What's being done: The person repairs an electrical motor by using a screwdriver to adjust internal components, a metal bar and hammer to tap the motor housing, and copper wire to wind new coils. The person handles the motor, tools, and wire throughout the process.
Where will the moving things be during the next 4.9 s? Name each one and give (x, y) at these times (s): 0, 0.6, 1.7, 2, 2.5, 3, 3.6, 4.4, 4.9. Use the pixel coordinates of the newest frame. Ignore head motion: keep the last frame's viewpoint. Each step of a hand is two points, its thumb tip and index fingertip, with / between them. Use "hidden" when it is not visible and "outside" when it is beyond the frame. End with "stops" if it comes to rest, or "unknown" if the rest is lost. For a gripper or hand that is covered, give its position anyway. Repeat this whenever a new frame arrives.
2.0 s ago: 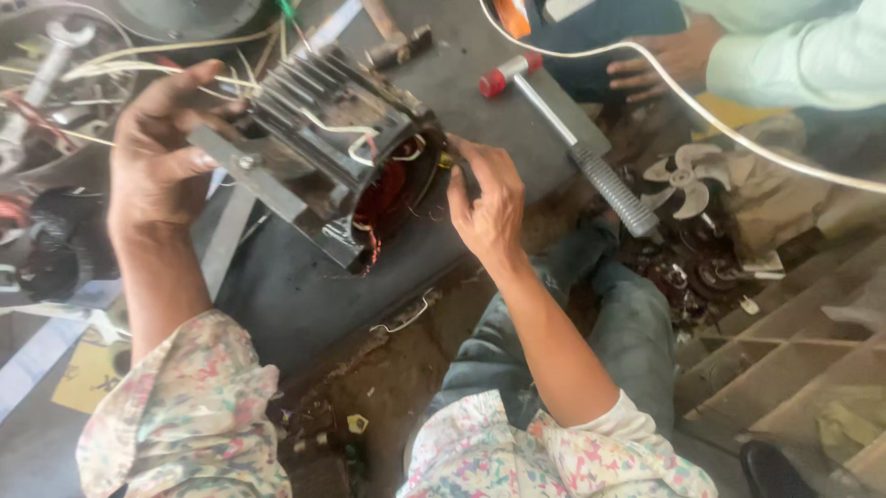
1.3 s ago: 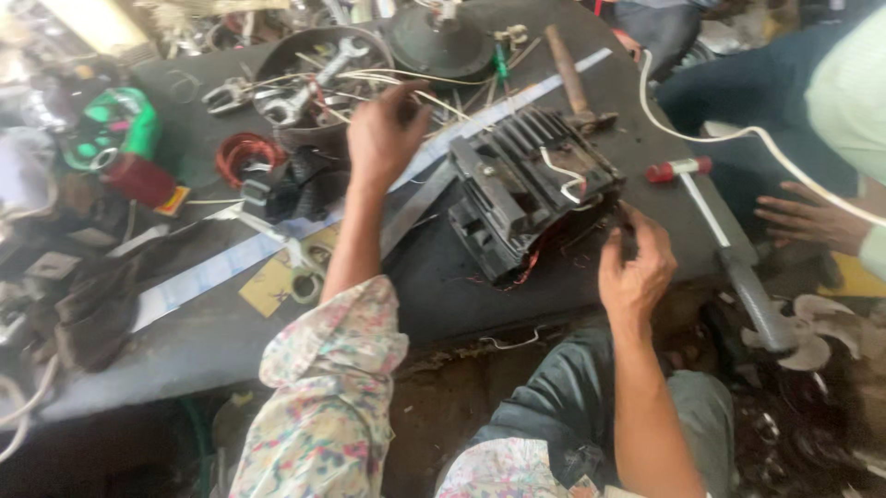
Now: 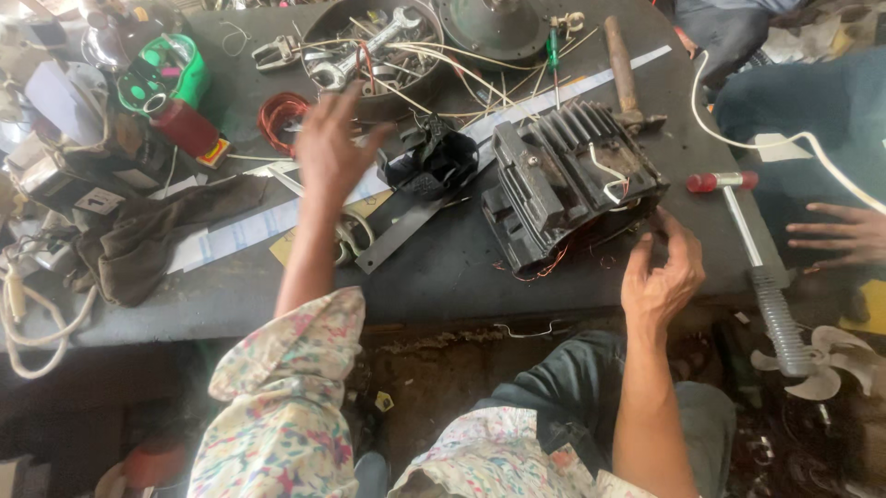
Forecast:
copper wire coil: (284, 120) (296, 126) (331, 64) (554, 280) (657, 419) (656, 422) (700, 359) (720, 244) (720, 244)
left hand: (392, 136)/(357, 87) (301, 144)/(303, 103) (297, 43)/outside (517, 261)/(570, 173) (657, 426)/(736, 358) (545, 272)/(523, 212) (506, 280)/(516, 204) (534, 330)/(515, 249) (549, 328)/(551, 263)
right hand: (649, 237)/(660, 212) (648, 237)/(660, 213) (649, 238)/(666, 214) (694, 307)/(707, 251) (654, 426)/(667, 383) (663, 409)/(657, 390) (706, 341)/(711, 320) (578, 278)/(584, 257) (595, 275)/(589, 265)

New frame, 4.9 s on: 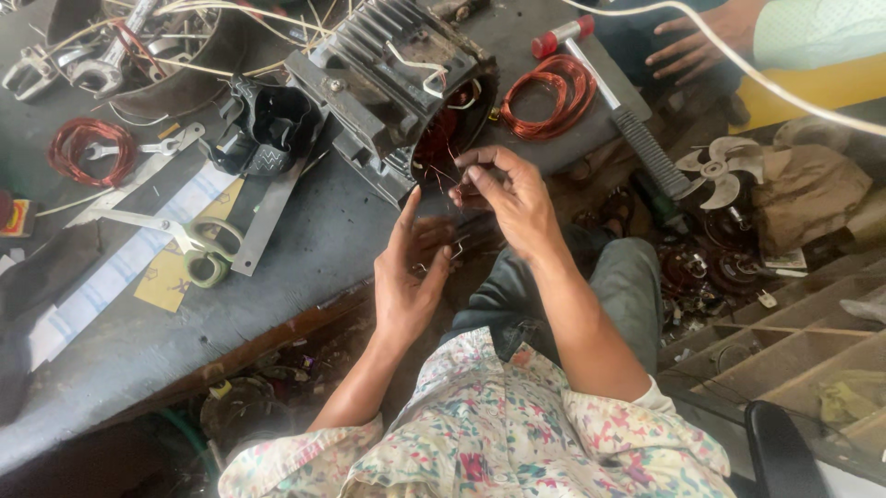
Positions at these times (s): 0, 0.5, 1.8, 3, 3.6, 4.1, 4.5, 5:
left hand: (445, 251)/(413, 185) (452, 217)/(429, 139) (437, 157)/(434, 105) (421, 163)/(395, 85) (412, 173)/(391, 91) (429, 206)/(428, 147) (433, 195)/(401, 126) (427, 204)/(408, 131)
right hand: (470, 175)/(462, 167) (474, 187)/(470, 176) (486, 150)/(492, 133) (450, 166)/(470, 119) (466, 160)/(465, 144) (462, 219)/(451, 194) (453, 175)/(450, 159) (464, 178)/(467, 169)

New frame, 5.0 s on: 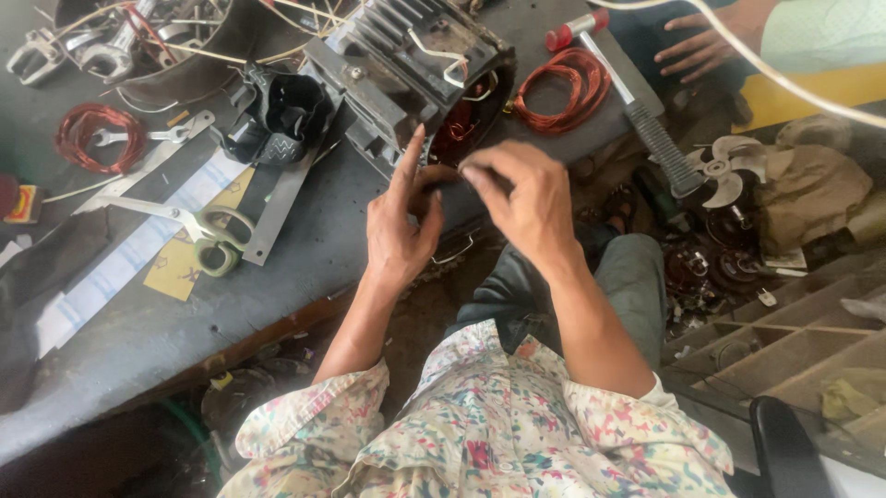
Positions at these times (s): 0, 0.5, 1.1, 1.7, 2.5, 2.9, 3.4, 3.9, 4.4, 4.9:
left hand: (430, 197)/(413, 123) (418, 204)/(420, 150) (423, 205)/(415, 153) (429, 202)/(425, 149) (422, 222)/(403, 166) (421, 186)/(396, 152) (416, 185)/(397, 163) (401, 190)/(398, 172) (405, 204)/(399, 171) (414, 203)/(401, 170)
right hand: (469, 171)/(471, 162) (460, 196)/(459, 180) (457, 176)/(449, 165) (467, 157)/(471, 146) (472, 192)/(468, 181) (465, 197)/(465, 184) (488, 159)/(481, 143) (471, 166)/(453, 155) (446, 156)/(447, 138) (451, 164)/(450, 150)

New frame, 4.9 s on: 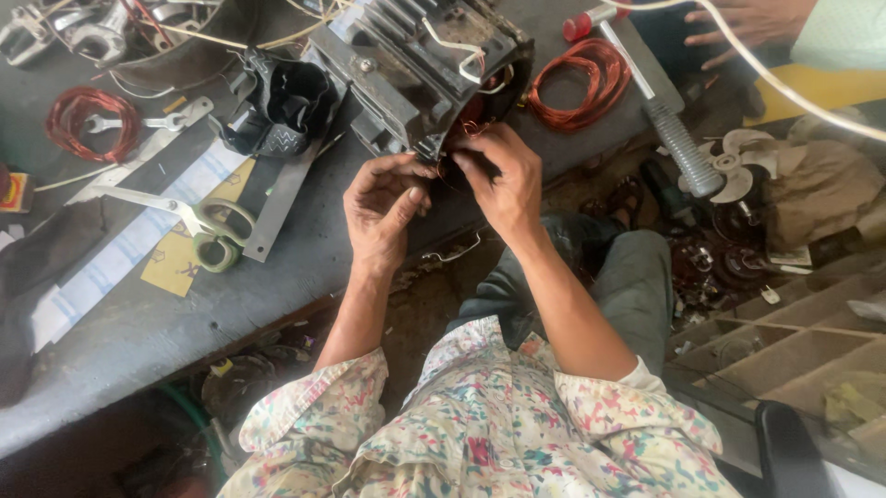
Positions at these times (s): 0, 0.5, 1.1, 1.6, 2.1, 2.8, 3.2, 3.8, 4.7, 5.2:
left hand: (422, 193)/(410, 158) (425, 194)/(412, 155) (427, 184)/(412, 149) (423, 184)/(413, 159) (445, 232)/(446, 215) (469, 200)/(471, 140) (452, 194)/(416, 133) (439, 197)/(421, 156) (437, 206)/(420, 154) (460, 199)/(429, 151)
right hand: (460, 154)/(460, 139) (449, 198)/(452, 187) (475, 234)/(476, 225) (497, 198)/(503, 166) (519, 183)/(531, 166) (515, 185)/(522, 175) (472, 152)/(482, 144) (478, 154)/(489, 145) (466, 195)/(471, 192) (482, 160)/(488, 156)

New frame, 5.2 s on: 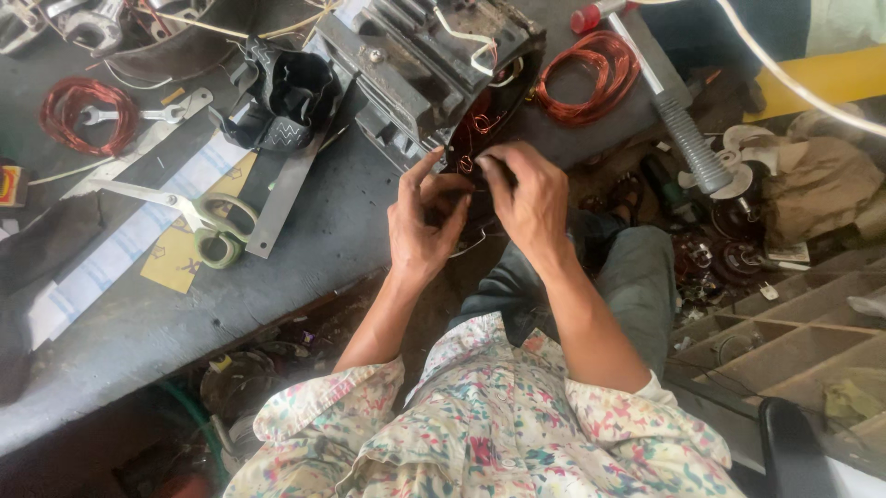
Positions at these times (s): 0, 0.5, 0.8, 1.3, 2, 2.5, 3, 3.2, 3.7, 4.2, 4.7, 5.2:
copper wire coil: (587, 77) (587, 77) (587, 77) (587, 77) (587, 77) (587, 77) (587, 77) (587, 77) (587, 77) (587, 77) (587, 77) (592, 99)
red-headed mallet: (658, 90) (658, 90) (658, 90) (658, 90) (658, 90) (658, 90) (658, 90) (658, 90) (660, 53) outside outside outside
left hand: (463, 197)/(432, 148) (456, 189)/(419, 138) (452, 190)/(410, 138) (437, 189)/(395, 136) (384, 165)/(342, 130) (363, 171)/(342, 142) (359, 193)/(335, 174) (356, 190)/(333, 173) (365, 182)/(343, 165) (368, 188)/(359, 180) (361, 186)/(343, 173) (358, 182)/(341, 168)
right hand: (486, 158)/(492, 154) (475, 184)/(466, 163) (476, 185)/(464, 172) (455, 189)/(461, 166) (451, 164)/(447, 150) (444, 154)/(442, 142) (463, 178)/(453, 158) (517, 180)/(509, 164) (658, 127)/(668, 69) (596, 39)/outside (601, 48)/(596, 21) (585, 93)/(573, 61)

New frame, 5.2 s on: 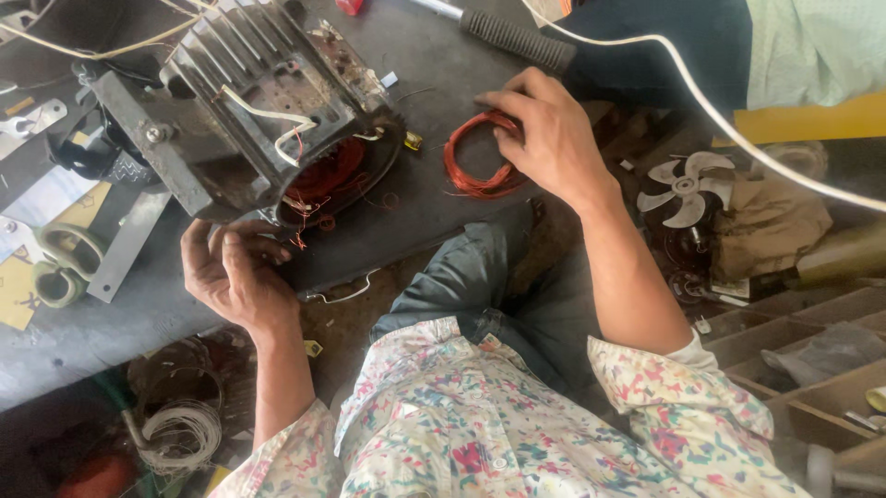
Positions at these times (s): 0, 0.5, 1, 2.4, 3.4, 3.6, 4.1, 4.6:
copper wire coil: (489, 155) (498, 158) (473, 242) (487, 298) stops
left hand: (229, 234)/(213, 214) (212, 255)/(208, 233) (446, 246)/(401, 184) (462, 258)/(443, 196) stops
right hand: (499, 133)/(483, 99) (523, 132)/(510, 109) (497, 217)/(484, 193) (499, 243)/(488, 237) (500, 252)/(490, 240) (494, 253)/(491, 244) (513, 244)/(512, 232) (509, 255)/(512, 249)

